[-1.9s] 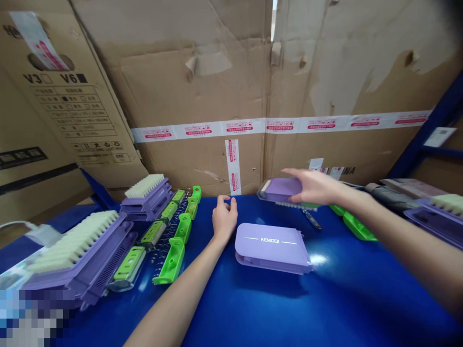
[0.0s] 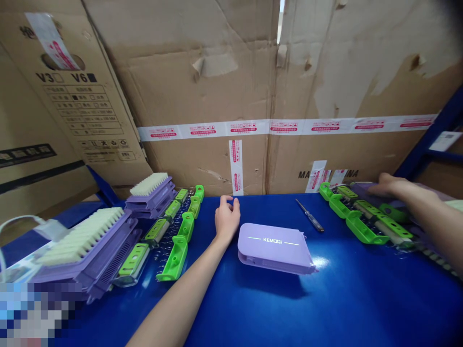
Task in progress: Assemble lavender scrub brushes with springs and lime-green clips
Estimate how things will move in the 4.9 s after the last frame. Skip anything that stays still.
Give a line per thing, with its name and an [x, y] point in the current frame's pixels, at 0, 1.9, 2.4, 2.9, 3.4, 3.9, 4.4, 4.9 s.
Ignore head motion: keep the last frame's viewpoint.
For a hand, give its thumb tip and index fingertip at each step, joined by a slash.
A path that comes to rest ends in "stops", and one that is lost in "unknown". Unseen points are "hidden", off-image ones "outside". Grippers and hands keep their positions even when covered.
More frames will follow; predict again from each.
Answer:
lavender KEMOQI brush body: [275, 248] [275, 248] [275, 248] [273, 244] [259, 205] [270, 215] [255, 205] [256, 205]
lime-green end cap: [339, 206] [339, 206] [339, 206] [339, 206] [339, 206] [339, 206] [335, 211] [340, 217]
left hand: [236, 199]/[234, 200] [237, 199]/[235, 200] [237, 199]/[235, 200] [236, 199]/[234, 200] [232, 196]/[232, 195] [274, 228]/[268, 206] [261, 213]/[253, 198] [260, 213]/[253, 198]

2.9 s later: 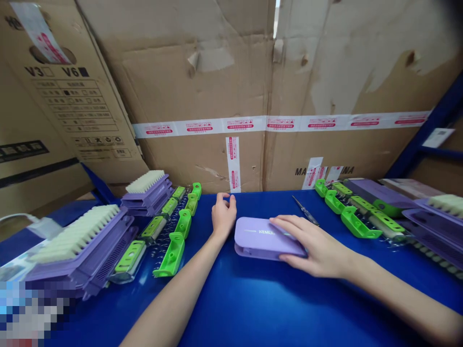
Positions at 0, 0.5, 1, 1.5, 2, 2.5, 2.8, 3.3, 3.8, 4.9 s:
lavender KEMOQI brush body: [270, 239] [256, 202] [267, 211] [253, 201] [254, 202] [253, 202] [254, 202] [253, 201] [253, 200] hidden
lime-green end cap: [335, 202] [335, 202] [335, 202] [331, 207] [336, 213] [336, 213] [336, 213] [339, 210] [335, 204] [342, 208]
left hand: [234, 196]/[232, 197] [230, 193]/[230, 192] [271, 224]/[265, 203] [258, 210]/[251, 195] stops
right hand: [285, 256]/[272, 220] [284, 202]/[281, 194] [298, 204]/[296, 198] [337, 205]/[346, 207] [350, 208]/[351, 206] [345, 209]/[342, 205] [350, 216]/[334, 208] [336, 205]/[339, 204] [331, 200]/[330, 195] [341, 217]/[343, 213]

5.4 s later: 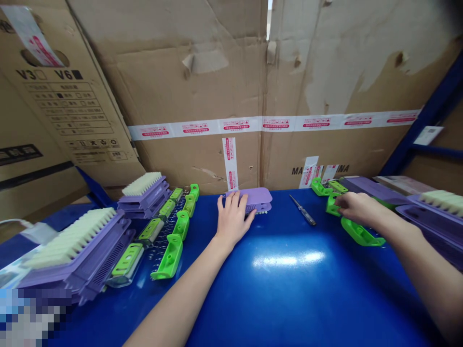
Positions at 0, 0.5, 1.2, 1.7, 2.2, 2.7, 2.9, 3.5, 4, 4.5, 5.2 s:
lime-green end cap: [361, 233] [361, 233] [361, 233] [361, 233] [361, 233] [356, 233] [356, 240] [308, 248] [291, 211] [289, 212] [283, 214]
right hand: [342, 211]/[335, 209] [347, 208]/[341, 207] [349, 209]/[341, 207] [350, 208]/[343, 206] [346, 204]/[346, 201] [362, 216]/[352, 214] [356, 221]/[340, 217] [313, 239]/[302, 240] [296, 219]/[287, 210] [289, 211]/[287, 209] [286, 207]/[286, 207]

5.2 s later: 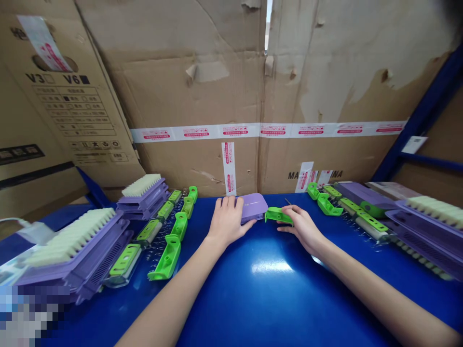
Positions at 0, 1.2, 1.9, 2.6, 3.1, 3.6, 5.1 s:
lavender KEMOQI brush body: [245, 207] [246, 211] [246, 210] [245, 214] [249, 207] [249, 202] [245, 197]
lime-green end cap: [279, 216] [278, 207] [278, 206] [267, 209] [270, 204] [267, 198] [261, 205]
left hand: [255, 220]/[242, 202] [247, 221]/[246, 199] [247, 221]/[247, 199] [249, 220]/[253, 200] [254, 216]/[258, 192] [258, 217]/[256, 189] [255, 208]/[252, 194]
right hand: [282, 210]/[282, 210] [280, 213]/[268, 201] [280, 212]/[270, 200] [271, 211]/[271, 200] [269, 206]/[266, 192] [266, 200]/[262, 190] [268, 214]/[264, 202]

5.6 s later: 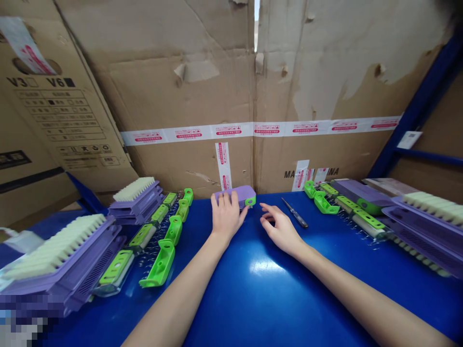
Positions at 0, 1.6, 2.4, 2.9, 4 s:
lavender KEMOQI brush body: [234, 198] [255, 195] stops
lime-green end cap: [250, 201] [240, 193] stops
left hand: [248, 207]/[238, 193] [255, 211]/[246, 199] stops
right hand: [262, 217]/[257, 204] [350, 208]/[355, 206] [350, 207]/[356, 204] [350, 206]/[356, 205] [285, 212]/[276, 198]

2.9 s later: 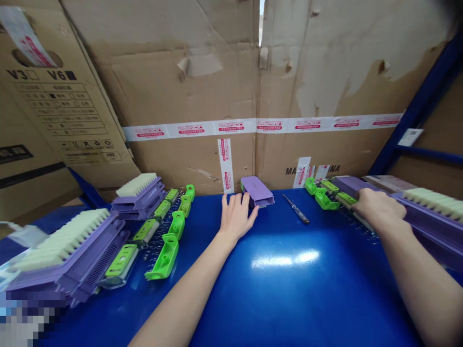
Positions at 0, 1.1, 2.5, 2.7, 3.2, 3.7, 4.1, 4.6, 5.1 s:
lavender KEMOQI brush body: [257, 191] [257, 191] [257, 191] [257, 191] [257, 191] [255, 190] [238, 191] [234, 189] [234, 189]
lime-green end cap: [242, 189] [242, 189] hidden hidden hidden hidden [254, 189] [247, 193] [247, 193]
metal coil spring: hidden hidden hidden hidden [318, 181] [286, 201] [286, 200] [288, 204] [282, 222]
metal coil spring: hidden hidden hidden hidden hidden [289, 192] [290, 192] [294, 193] [299, 197]
left hand: [257, 207]/[250, 195] [257, 206]/[250, 195] [256, 206]/[249, 196] [256, 206]/[249, 196] [258, 207]/[252, 196] [265, 217]/[266, 208] [237, 200]/[230, 192] [263, 226]/[266, 211] [264, 219]/[263, 220]
right hand: [351, 203]/[357, 201] [287, 208]/[278, 195] [347, 211]/[345, 206] [345, 203]/[348, 198] [310, 192]/[315, 175] [281, 202]/[281, 202] [281, 201]/[280, 201] [284, 200]/[286, 206] [289, 194]/[282, 205]

